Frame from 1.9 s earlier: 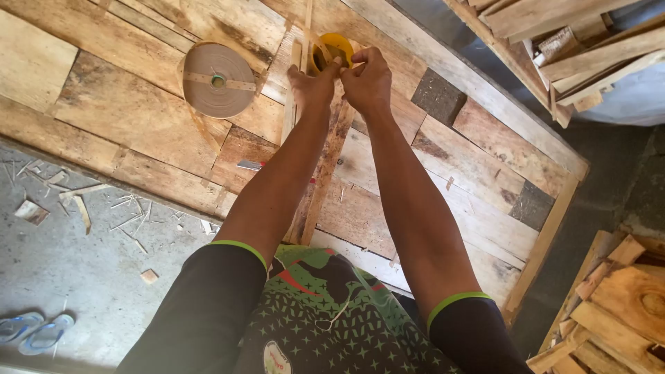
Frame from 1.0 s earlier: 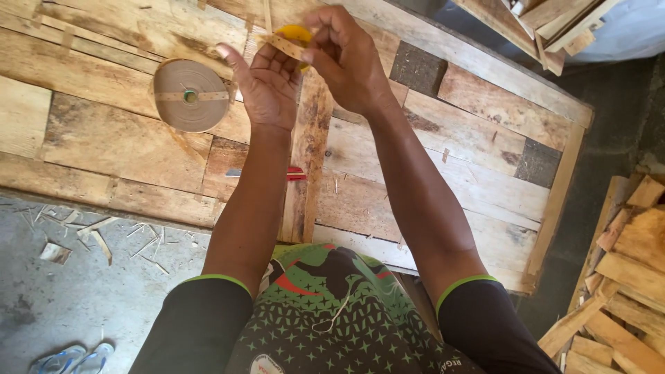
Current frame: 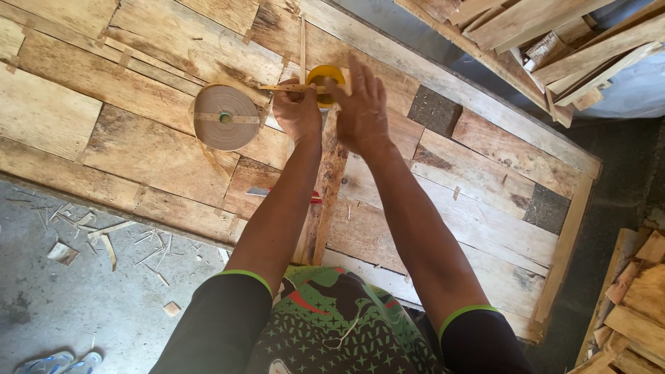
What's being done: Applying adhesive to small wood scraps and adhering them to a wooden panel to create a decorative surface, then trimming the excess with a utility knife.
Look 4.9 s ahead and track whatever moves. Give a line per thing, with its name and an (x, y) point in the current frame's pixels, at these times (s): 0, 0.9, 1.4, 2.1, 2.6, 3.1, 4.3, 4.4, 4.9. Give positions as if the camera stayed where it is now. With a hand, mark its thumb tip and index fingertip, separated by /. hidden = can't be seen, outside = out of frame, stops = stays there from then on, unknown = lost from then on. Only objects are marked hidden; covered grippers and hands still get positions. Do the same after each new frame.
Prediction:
strip of brown paper tape: (296, 88) (258, 105) (224, 160) (353, 184) (456, 218) (513, 233) (547, 191) (545, 190) (548, 195)
left hand: (311, 83)/(297, 82) (265, 99)/(255, 100) (242, 167)/(207, 151) (363, 206)/(347, 151) (450, 232)/(469, 201) (515, 237)/(511, 236) (550, 186)/(548, 191) (550, 186)/(550, 192) (555, 186)/(555, 195)
right hand: (353, 114)/(327, 79) (343, 122)/(328, 81) (305, 201)/(303, 189) (365, 178)/(359, 167) (475, 199)/(474, 196) (532, 221)/(531, 220) (555, 172)/(557, 171) (551, 171)/(554, 170) (548, 175)/(553, 174)

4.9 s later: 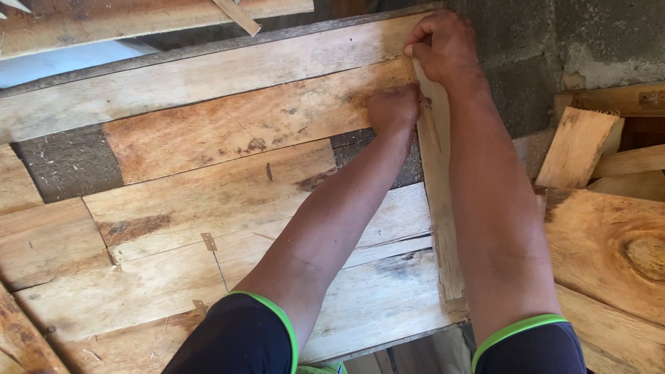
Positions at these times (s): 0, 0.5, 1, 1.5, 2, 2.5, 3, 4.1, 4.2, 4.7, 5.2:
strip of brown paper tape: (421, 100) (418, 103) (420, 105) (417, 105) (417, 111) (420, 116) (413, 103) (425, 61) stops
red utility knife: outside outside outside outside outside outside outside outside outside outside (52, 363)
left hand: (415, 81)/(424, 99) (412, 92)/(420, 105) (415, 92)/(418, 109) (388, 85)/(413, 104) (414, 97)/(416, 111) (415, 102)/(418, 115) (392, 83)/(413, 103) outside outside outside outside
right hand: (411, 51)/(415, 46) (407, 56)/(417, 51) (407, 69)/(421, 55) (409, 86)/(418, 55) (408, 87)/(417, 57) (405, 77)/(420, 58) (456, 146)/(456, 143) (179, 321)/(168, 315) (132, 336)/(119, 335) outside (64, 365)/(48, 361)

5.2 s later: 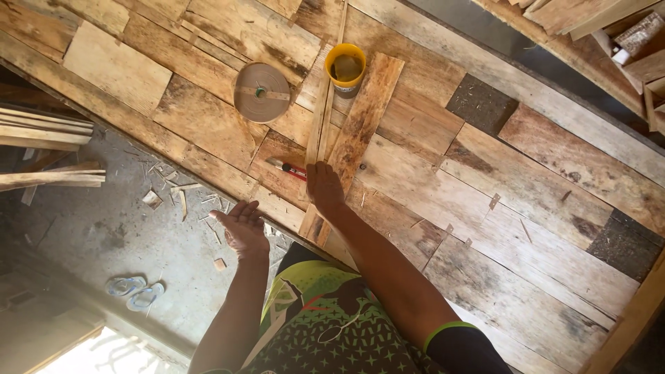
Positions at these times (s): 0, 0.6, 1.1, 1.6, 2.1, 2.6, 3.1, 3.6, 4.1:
strip of brown paper tape: outside outside outside outside outside outside outside (664, 241) (657, 240)
red utility knife: (297, 171) (431, 216) (648, 295) (664, 267) outside outside outside outside outside
left hand: (211, 214)/(244, 202) (311, 159)/(338, 166) (525, 183)/(518, 203) (622, 230)/(598, 233) (641, 240)/(631, 242) (662, 233)/(653, 237) outside/(664, 234) (661, 227)/(657, 230) (653, 224)/(651, 227)
right hand: (311, 180)/(311, 170) (421, 219)/(431, 218) (631, 294)/(631, 295) (642, 270)/(655, 278) (664, 271)/(664, 274) outside outside outside outside

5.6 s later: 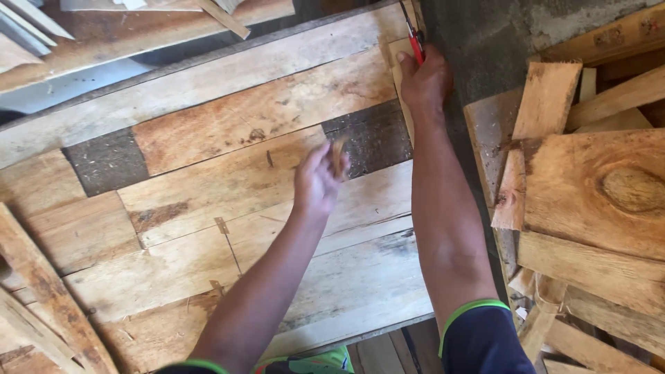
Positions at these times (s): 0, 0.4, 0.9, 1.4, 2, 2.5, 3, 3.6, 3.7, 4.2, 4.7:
strip of brown paper tape: (339, 156) (281, 232) (277, 270) (249, 292) (255, 184) (254, 163) (251, 161) (249, 165) (248, 170) (262, 170) (259, 171)
red utility knife: (415, 39) (411, 41) (310, 230) (293, 237) (262, 133) (244, 126) (243, 131) (246, 110) (247, 108) (273, 134) (275, 137)
left hand: (322, 146)/(331, 148) (272, 220)/(277, 219) (286, 266)/(285, 266) (260, 290)/(260, 290) (269, 166)/(271, 170) (258, 144)/(259, 151) (250, 145)/(253, 157) (252, 152)/(252, 163) (248, 151)/(246, 163) (261, 150)/(264, 150) (257, 150)/(260, 149)
right hand: (401, 56)/(418, 55) (389, 80)/(413, 61) (288, 264)/(284, 247) (267, 271)/(267, 263) (254, 156)/(255, 145) (248, 141)/(242, 122) (252, 141)/(242, 122) (240, 146)/(247, 119) (242, 139)/(247, 115) (274, 146)/(264, 127) (274, 145)/(264, 131)

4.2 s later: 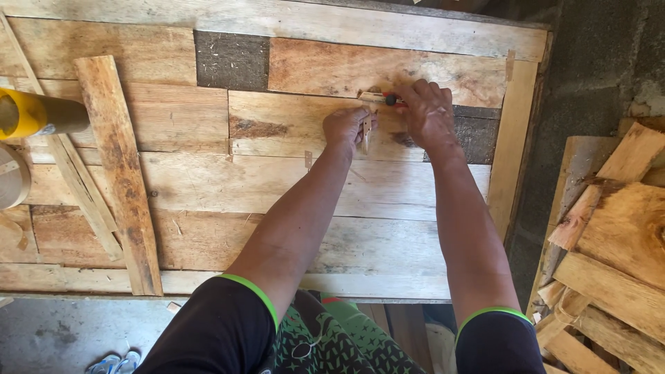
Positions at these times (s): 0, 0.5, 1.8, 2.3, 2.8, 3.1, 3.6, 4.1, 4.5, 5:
strip of brown paper tape: (367, 127) (366, 126) (371, 145) (396, 148) (501, 117) (532, 49) (530, 54) (530, 63) (538, 57) (538, 57)
red utility knife: (388, 99) (387, 102) (393, 156) stops
left hand: (368, 109)/(368, 110) (365, 108)/(366, 108) (368, 131)/(371, 128) (391, 148)/(393, 140) (378, 112)/(372, 87) (359, 122)/(350, 86) (361, 120)/(343, 81) (361, 125)/(344, 85) stops
right hand: (398, 109)/(397, 89) (398, 108)/(395, 93) (394, 152)/(400, 141) (400, 157)/(398, 154) (498, 121)/(493, 125) (534, 54)/(530, 60) (537, 53)/(534, 61) (536, 64)/(535, 72) (540, 59)/(537, 70) (540, 59)/(536, 70)

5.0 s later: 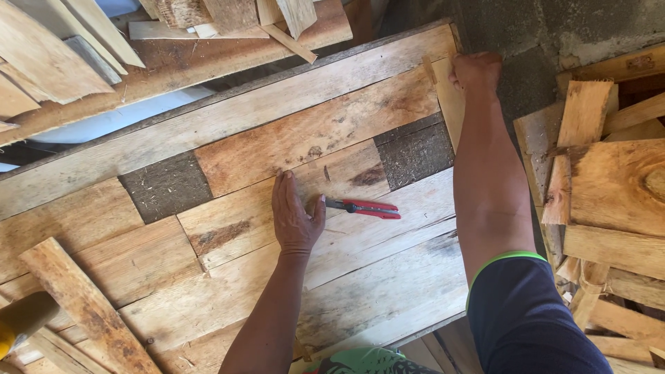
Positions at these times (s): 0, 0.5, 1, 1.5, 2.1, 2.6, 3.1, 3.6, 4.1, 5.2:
left hand: (320, 197)/(288, 173) (321, 197)/(288, 173) (319, 197)/(290, 174) (318, 198)/(289, 174) (315, 200)/(288, 174) (315, 199)/(290, 172) (315, 197)/(290, 171) (315, 196)/(291, 169) (325, 186)/(296, 166) (432, 55)/(456, 41)
right hand: (456, 56)/(457, 66) (452, 49)/(454, 69) (449, 51)/(455, 68) (450, 53)/(453, 72) (449, 45)/(456, 67) (451, 47)/(454, 65) (450, 58)/(457, 72) (453, 64)/(456, 72) (459, 74)/(464, 72) (418, 155)/(412, 153)

